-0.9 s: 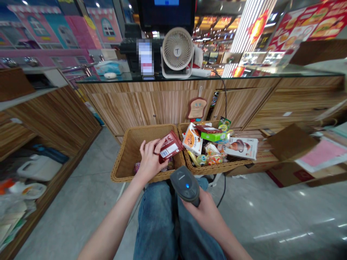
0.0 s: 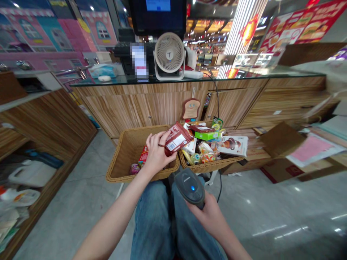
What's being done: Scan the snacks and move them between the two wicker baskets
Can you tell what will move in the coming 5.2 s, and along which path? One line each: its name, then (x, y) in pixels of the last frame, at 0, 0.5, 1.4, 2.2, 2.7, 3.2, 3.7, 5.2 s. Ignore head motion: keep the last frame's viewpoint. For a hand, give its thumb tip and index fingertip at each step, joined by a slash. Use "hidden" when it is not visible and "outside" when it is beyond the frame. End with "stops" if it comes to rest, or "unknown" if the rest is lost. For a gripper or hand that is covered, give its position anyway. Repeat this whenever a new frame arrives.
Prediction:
gray barcode scanner: (190, 187) (196, 185) (193, 184) (183, 180) (179, 177) (184, 181) (191, 182) (190, 183)
dark red snack box: (177, 138) (189, 134) (185, 134) (185, 134) (185, 134) (185, 134) hidden hidden
red biscuit stick box: (144, 155) (144, 155) (154, 154) (157, 145) (157, 148) (155, 142) (187, 132) (182, 133)
left hand: (174, 151)/(170, 131) (189, 144)/(190, 126) (157, 159)/(150, 153) (153, 158)/(151, 142) (153, 159)/(151, 143) (153, 155)/(147, 141) (186, 140)/(184, 119) (156, 164)/(151, 152)
right hand: (188, 200)/(185, 195) (193, 199)/(191, 196) (190, 198)/(188, 197) (180, 193)/(178, 189) (177, 189)/(175, 185) (181, 193)/(179, 190) (188, 195)/(186, 191) (187, 195)/(186, 193)

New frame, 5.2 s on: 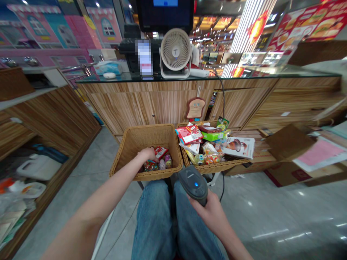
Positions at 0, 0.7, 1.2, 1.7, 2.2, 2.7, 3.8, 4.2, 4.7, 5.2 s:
gray barcode scanner: (193, 183) (185, 181) (183, 181) (195, 184) (204, 187) (190, 182) (183, 177) (185, 177) (185, 177) (188, 177)
red biscuit stick box: (159, 153) (158, 145) (158, 146) (185, 136) (214, 138) stops
bunny-shaped candy pouch: (150, 165) (150, 165) (150, 165) (150, 165) (150, 165) (150, 165) (150, 165) (148, 155) (149, 156) (149, 149)
left hand: (159, 162)/(154, 150) (148, 156)/(147, 141) (148, 156)/(145, 142) (175, 149)/(173, 131) (209, 148)/(219, 130) (154, 137)/(151, 125) (143, 151)/(146, 153) (144, 149)/(147, 150) (143, 152)/(145, 155) (143, 146)/(148, 143)
right hand: (190, 196)/(189, 194) (182, 195)/(180, 192) (181, 194)/(179, 191) (193, 198)/(191, 194) (200, 199)/(199, 198) (186, 194)/(186, 196) (179, 187)/(180, 192) (181, 187)/(182, 191) (180, 187)/(182, 191) (183, 187)/(185, 191)

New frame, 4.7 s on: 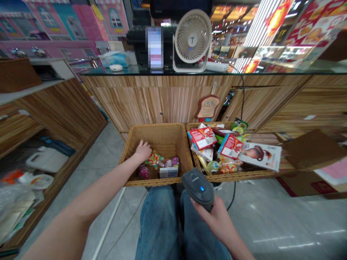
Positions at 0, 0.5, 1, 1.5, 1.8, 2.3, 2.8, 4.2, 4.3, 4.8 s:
gray barcode scanner: (198, 188) (202, 188) (203, 190) (197, 190) (198, 188) (199, 190) (209, 194) (208, 192) (208, 192) (204, 192)
bunny-shaped candy pouch: (156, 159) (158, 152) (159, 153) (167, 149) (169, 151) (169, 152) (183, 122) (212, 132) stops
left hand: (149, 152)/(151, 154) (150, 146)/(155, 143) (157, 142)/(151, 143) (153, 141)/(152, 153) (153, 143)/(152, 153) (154, 144)/(153, 154) (169, 126)/(169, 143) (166, 167)/(163, 166) (165, 165)/(163, 164) (164, 162)/(162, 161)
right hand: (193, 199)/(195, 204) (197, 201)/(198, 204) (199, 203)/(199, 207) (192, 203)/(190, 201) (191, 201)/(191, 200) (193, 202)/(193, 205) (204, 209)/(202, 208) (202, 205)/(204, 211) (201, 205)/(204, 211) (200, 204)/(201, 209)

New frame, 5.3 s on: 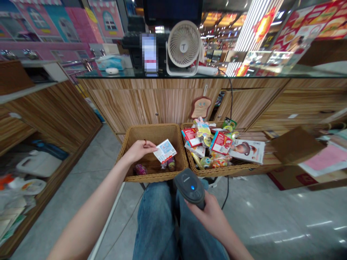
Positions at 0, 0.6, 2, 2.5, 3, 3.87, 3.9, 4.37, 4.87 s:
gray barcode scanner: (190, 187) (194, 185) (221, 197) (217, 196) (209, 193) (203, 191) stops
small white flat box: (165, 151) (164, 154) (241, 138) (228, 146) stops
small pale pink candy bottle: (164, 165) (164, 165) (164, 165) (164, 165) (164, 165) (159, 163) (159, 163) (160, 156) hidden
left hand: (160, 150)/(157, 150) (158, 152)/(155, 152) (242, 136)/(233, 138) (209, 128)/(211, 121) (160, 158)/(169, 152) (153, 164)/(157, 162) (153, 163)/(157, 162) (158, 156)/(159, 154) unknown
right hand: (189, 200)/(187, 197) (191, 197)/(190, 194) (216, 211)/(215, 212) (213, 208)/(211, 212) (204, 205)/(205, 211) (199, 203)/(198, 206) stops

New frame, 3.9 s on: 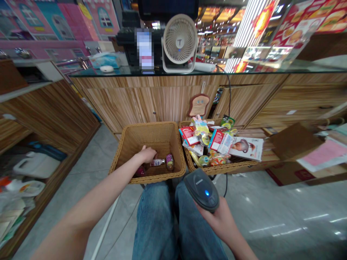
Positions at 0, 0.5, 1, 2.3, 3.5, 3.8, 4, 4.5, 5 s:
gray barcode scanner: (202, 190) (203, 190) (202, 190) (190, 187) (218, 202) (229, 205) (232, 203) (223, 200) (217, 196)
small pale pink candy bottle: (158, 162) (158, 156) hidden (167, 149) (201, 152) (235, 146) (235, 147) (232, 150) (232, 150)
left hand: (152, 163)/(155, 161) (156, 155)/(157, 153) unknown
right hand: (197, 202)/(197, 205) (198, 202)/(197, 205) (198, 202)/(198, 206) (187, 202)/(185, 199) (209, 213)/(211, 220) (215, 214)/(219, 221) (216, 212)/(222, 224) (210, 209)/(213, 218) (205, 206)/(207, 215)

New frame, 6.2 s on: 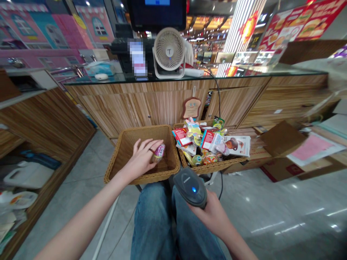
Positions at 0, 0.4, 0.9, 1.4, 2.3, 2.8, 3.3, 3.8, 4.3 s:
gray barcode scanner: (190, 186) (186, 187) (194, 188) (206, 191) (202, 191) (197, 190) (199, 189) (192, 190) (185, 188)
purple and yellow candy egg: (159, 151) (160, 153) (163, 149) (203, 119) (205, 122) stops
magenta candy egg: (136, 171) (136, 171) (136, 171) (136, 171) (136, 171) (136, 171) (140, 166) (156, 154) (157, 150)
left hand: (154, 160)/(163, 142) (155, 161)/(165, 144) (163, 160)/(164, 135) (203, 136)/(204, 108) (167, 127)/(167, 115) (134, 169)/(138, 164) (137, 168)/(139, 163) (153, 158)/(153, 150) (155, 149)/(152, 154)
right hand: (189, 201)/(186, 197) (187, 201)/(183, 194) (194, 201)/(191, 198) (206, 203)/(206, 206) (201, 204)/(201, 206) (195, 202)/(196, 207) (196, 202)/(197, 207) (191, 202)/(191, 204) (185, 203)/(181, 198)

